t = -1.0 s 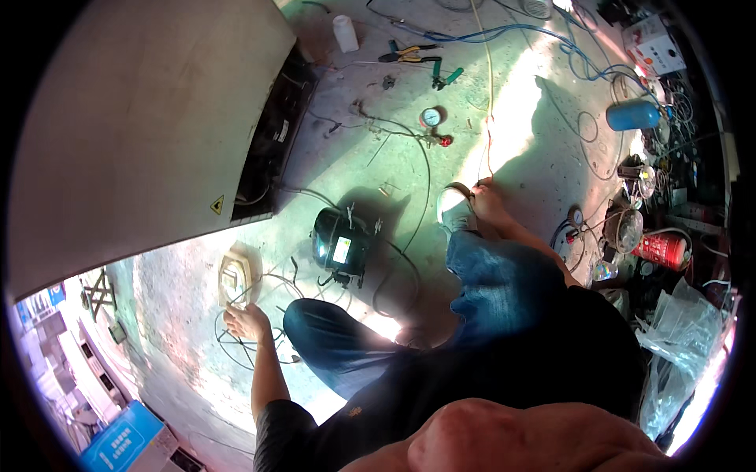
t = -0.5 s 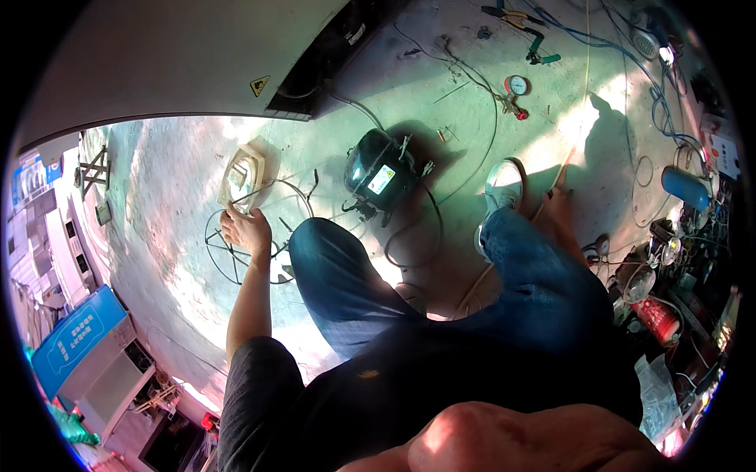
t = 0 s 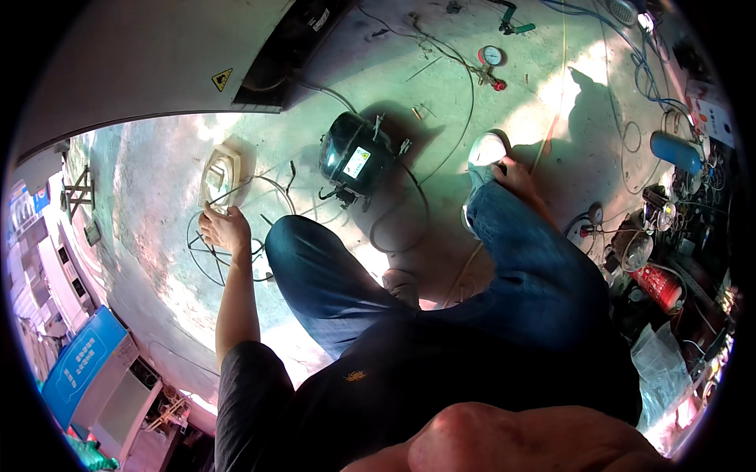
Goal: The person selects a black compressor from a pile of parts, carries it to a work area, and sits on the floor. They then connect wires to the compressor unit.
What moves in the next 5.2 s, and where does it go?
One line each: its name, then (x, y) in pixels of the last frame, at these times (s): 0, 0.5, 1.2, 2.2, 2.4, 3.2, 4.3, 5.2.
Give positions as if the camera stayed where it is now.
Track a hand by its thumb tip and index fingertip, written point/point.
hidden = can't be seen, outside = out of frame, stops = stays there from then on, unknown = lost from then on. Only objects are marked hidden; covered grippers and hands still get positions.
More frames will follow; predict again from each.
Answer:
right hand: (494, 167)/(502, 169) (494, 166)/(503, 166) (485, 166)/(493, 164) (479, 171)/(478, 162) (478, 163)/(491, 156) (475, 154)/(492, 156) (487, 145)/(497, 157) unknown

